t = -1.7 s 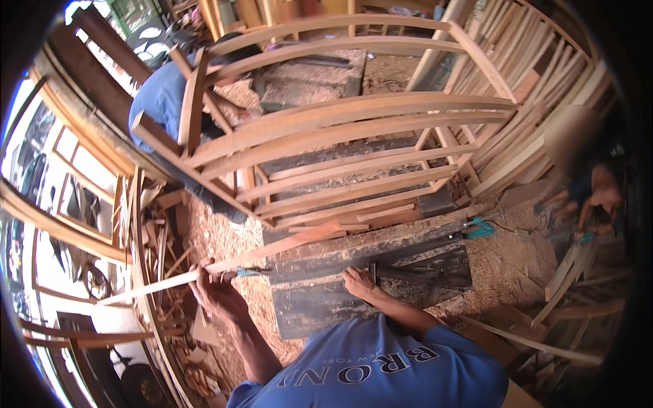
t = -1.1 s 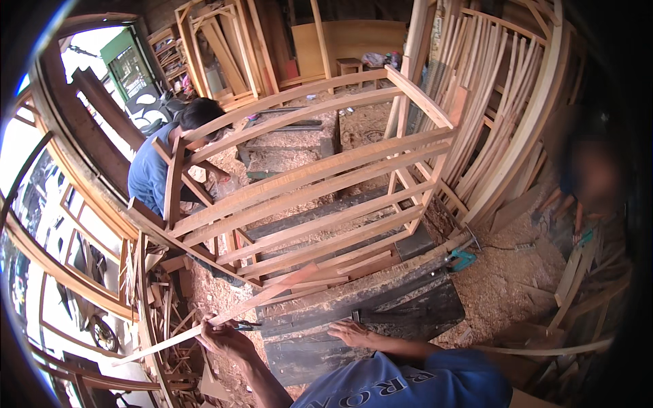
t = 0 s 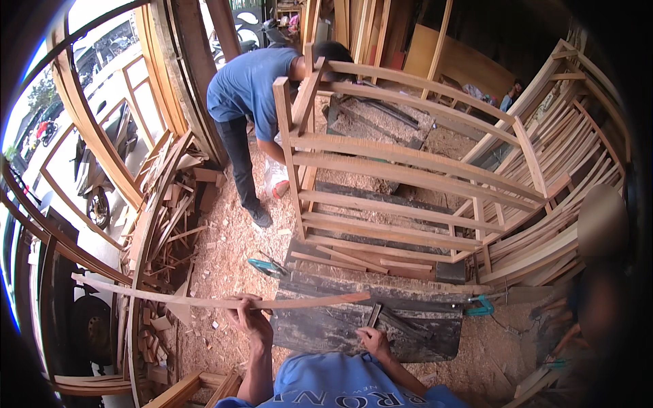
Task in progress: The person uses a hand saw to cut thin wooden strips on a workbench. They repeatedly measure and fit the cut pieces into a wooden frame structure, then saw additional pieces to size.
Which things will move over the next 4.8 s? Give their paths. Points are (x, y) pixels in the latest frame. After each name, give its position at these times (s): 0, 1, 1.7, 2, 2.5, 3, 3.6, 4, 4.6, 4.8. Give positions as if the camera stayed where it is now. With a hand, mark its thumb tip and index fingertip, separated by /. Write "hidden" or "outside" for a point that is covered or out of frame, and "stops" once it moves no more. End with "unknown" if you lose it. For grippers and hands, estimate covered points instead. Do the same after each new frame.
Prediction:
long thin wooden strip: (219, 303) (244, 299) (315, 252) (294, 244) (317, 254) (353, 227) (428, 174) (385, 164) (434, 171) (434, 169)
dark pen: hidden hidden hidden (477, 282) (494, 292) (523, 274) (543, 217) (542, 200) (546, 213) (537, 209)
left hand: (240, 298)/(236, 297) (250, 292)/(247, 292) (342, 250)/(334, 248) (349, 248)/(337, 244) (294, 249)/(294, 230) (219, 211)/(226, 197) (261, 155)/(270, 158) (294, 150)/(303, 158) (284, 147)/(292, 149) (286, 146)/(295, 147)
right hand: (360, 333)/(360, 330) (371, 353)/(374, 348) (476, 285)/(481, 270) (467, 269)/(461, 265) (482, 276)/(482, 263) (514, 253)/(514, 244) (535, 199)/(533, 196) (542, 195)/(543, 186) (542, 204)/(545, 196) (533, 205)/(541, 192)

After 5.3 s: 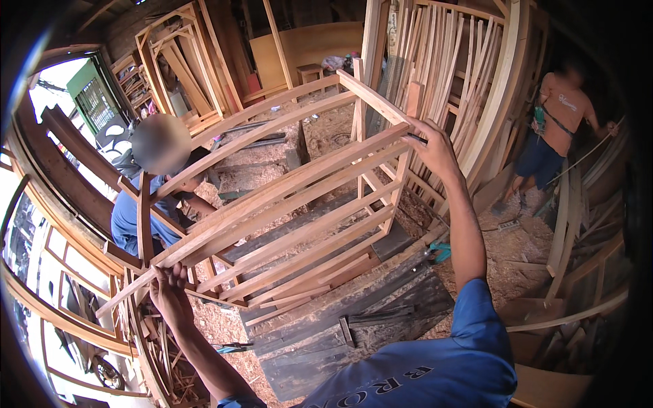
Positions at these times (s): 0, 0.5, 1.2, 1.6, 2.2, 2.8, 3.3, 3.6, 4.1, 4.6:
long thin wooden strip: (257, 207) (259, 204) (212, 230) (213, 228) (218, 231) (239, 221) (256, 207) (260, 206) (254, 211) (196, 243)
dark pen: (416, 138) (415, 141) (431, 141) (436, 140) (435, 141) (430, 146) (426, 147) (428, 148) (431, 146) (358, 149)
left hand: (154, 269)/(161, 265) (154, 265)/(163, 263) (168, 256)/(182, 258) (169, 255)/(177, 252) (171, 253)/(175, 253) (177, 249)/(179, 246) (174, 246)/(179, 240) (180, 237)/(184, 236) (180, 237)/(187, 238) (197, 231)/(189, 236)
right hand: (407, 139)/(409, 116) (421, 139)/(410, 121) (429, 130)/(418, 117) (430, 129)/(419, 117) (427, 131)/(418, 119) (422, 134)/(415, 119) (419, 137)/(414, 124) (420, 136)/(414, 123) (426, 138)/(416, 120) (375, 102)/(319, 143)

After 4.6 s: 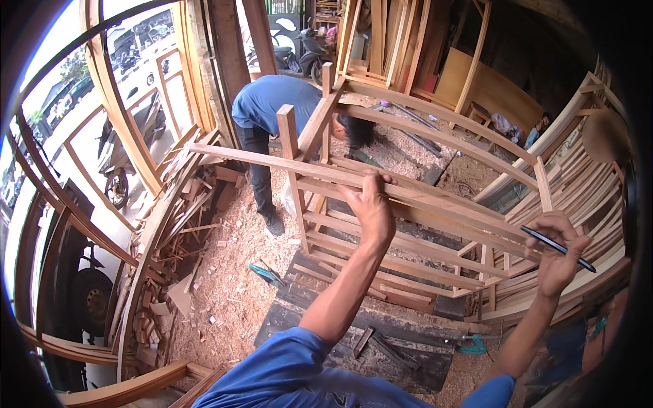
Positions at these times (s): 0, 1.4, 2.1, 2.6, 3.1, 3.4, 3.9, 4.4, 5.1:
long thin wooden strip: (359, 181) (333, 186) (335, 188) (333, 190) (331, 188) (330, 191) (332, 189) (347, 178) (176, 323)
dark pen: (558, 248) (348, 134) (359, 155) (356, 157) (354, 159) (354, 159) (362, 158) (455, 241) (331, 335)
left hand: (374, 173)/(356, 168) (395, 182)/(376, 177) (402, 192)/(383, 187) (402, 189)/(385, 185) (402, 188)/(386, 185) (401, 189)/(387, 185) (393, 186)/(382, 184) (379, 171)/(369, 166) (124, 300)/(114, 268)
right hand: (587, 235)/(540, 219) (331, 136)/(329, 131) (320, 155)/(331, 159) (319, 156)/(329, 163) (318, 157)/(328, 163) (317, 159)/(328, 164) (327, 140)/(335, 151) (458, 214)/(464, 197) (337, 343)/(337, 338)

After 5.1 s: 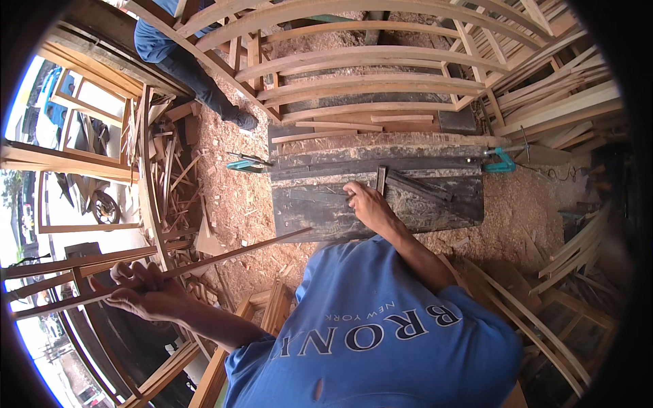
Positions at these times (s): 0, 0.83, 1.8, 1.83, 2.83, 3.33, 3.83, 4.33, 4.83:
long thin wooden strip: (168, 274) (340, 213) (445, 214) (445, 214) (448, 213) (423, 215) (428, 214) (429, 212) (423, 213)
dark hand saw: (423, 191) (422, 191) (518, 242) (517, 240) (504, 217) (501, 218) (500, 222) (499, 228) (498, 216)
left hand: (109, 291)/(94, 271) (341, 218)/(346, 204) (465, 219)/(474, 210) (465, 220)/(475, 210) (477, 214)/(474, 213) (468, 220)/(469, 215) stops
right hand: (351, 198)/(348, 192) (441, 204)/(446, 188) (502, 273)/(501, 270) (502, 272)/(501, 269) (499, 255)/(504, 235) (496, 255)/(499, 236) (495, 254)/(497, 235) (493, 248)/(495, 229) (495, 238)/(496, 220)

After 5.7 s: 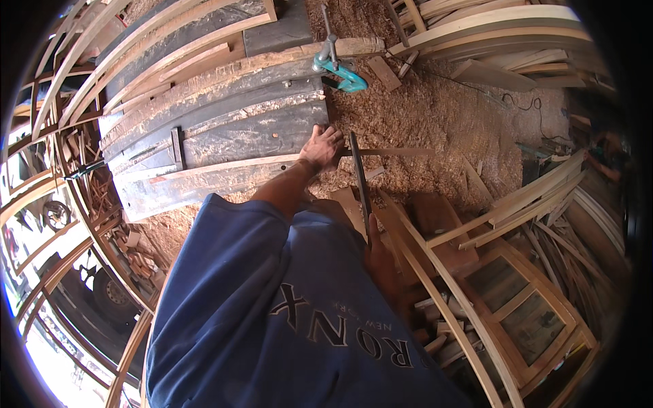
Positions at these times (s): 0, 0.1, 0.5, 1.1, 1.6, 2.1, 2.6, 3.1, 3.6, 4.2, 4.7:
long thin wooden strip: (286, 158) (285, 159) (287, 158) (291, 158) (286, 157) (283, 159) (245, 160) (233, 175) (186, 193) (180, 183) (171, 180)
dark hand saw: (360, 182) (358, 171) (357, 161) (362, 187) (358, 159) (359, 179) (396, 196) (349, 142) (247, 130) stops
left hand: (332, 162)/(339, 141) (333, 164)/(339, 143) (336, 164)/(343, 143) (341, 175)/(344, 139) (342, 164)/(346, 144) (335, 171)/(344, 148) (340, 159)/(351, 149) (323, 180)/(335, 162) (264, 186)/(266, 172) (252, 178)/(253, 165) (243, 168)/(251, 162)
right hand: (366, 237)/(373, 207) (364, 233)/(373, 202) (362, 228)/(371, 196) (365, 233)/(372, 200) (362, 225)/(371, 194) (358, 223)/(370, 191) (384, 254)/(399, 235) (375, 196)/(381, 177) (273, 144)/(272, 124) (269, 165)/(269, 162) (302, 203)/(304, 201)

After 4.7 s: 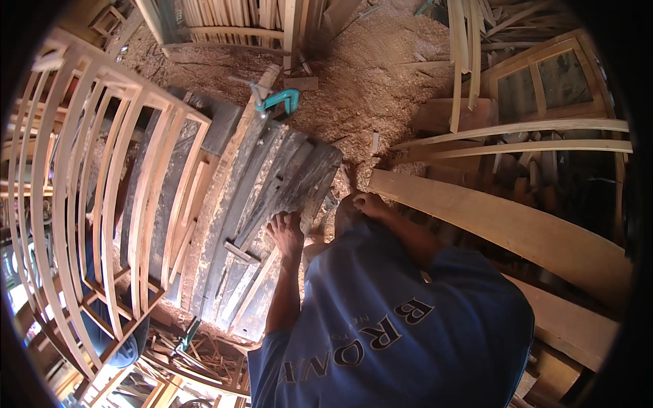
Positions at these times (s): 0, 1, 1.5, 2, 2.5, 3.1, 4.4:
long thin wooden strip: (258, 283) hidden hidden hidden (270, 268) (262, 279) (262, 279)
short wooden offcut: hidden (326, 163) (331, 158) (344, 119) (370, 47) (256, 190) (223, 262)
left hand: (294, 221)/(294, 212) (309, 215)/(304, 224) (298, 214)/(310, 225) (299, 239)/(289, 233) (308, 198)/(303, 192) (293, 314)/(292, 312) (354, 289)/(352, 287)
right hand: (354, 202)/(354, 201) (343, 156)/(344, 157) (349, 155)/(349, 155) (365, 163)/(362, 161) (362, 87)/(361, 79) (270, 176)/(258, 174) (248, 266)/(241, 277)

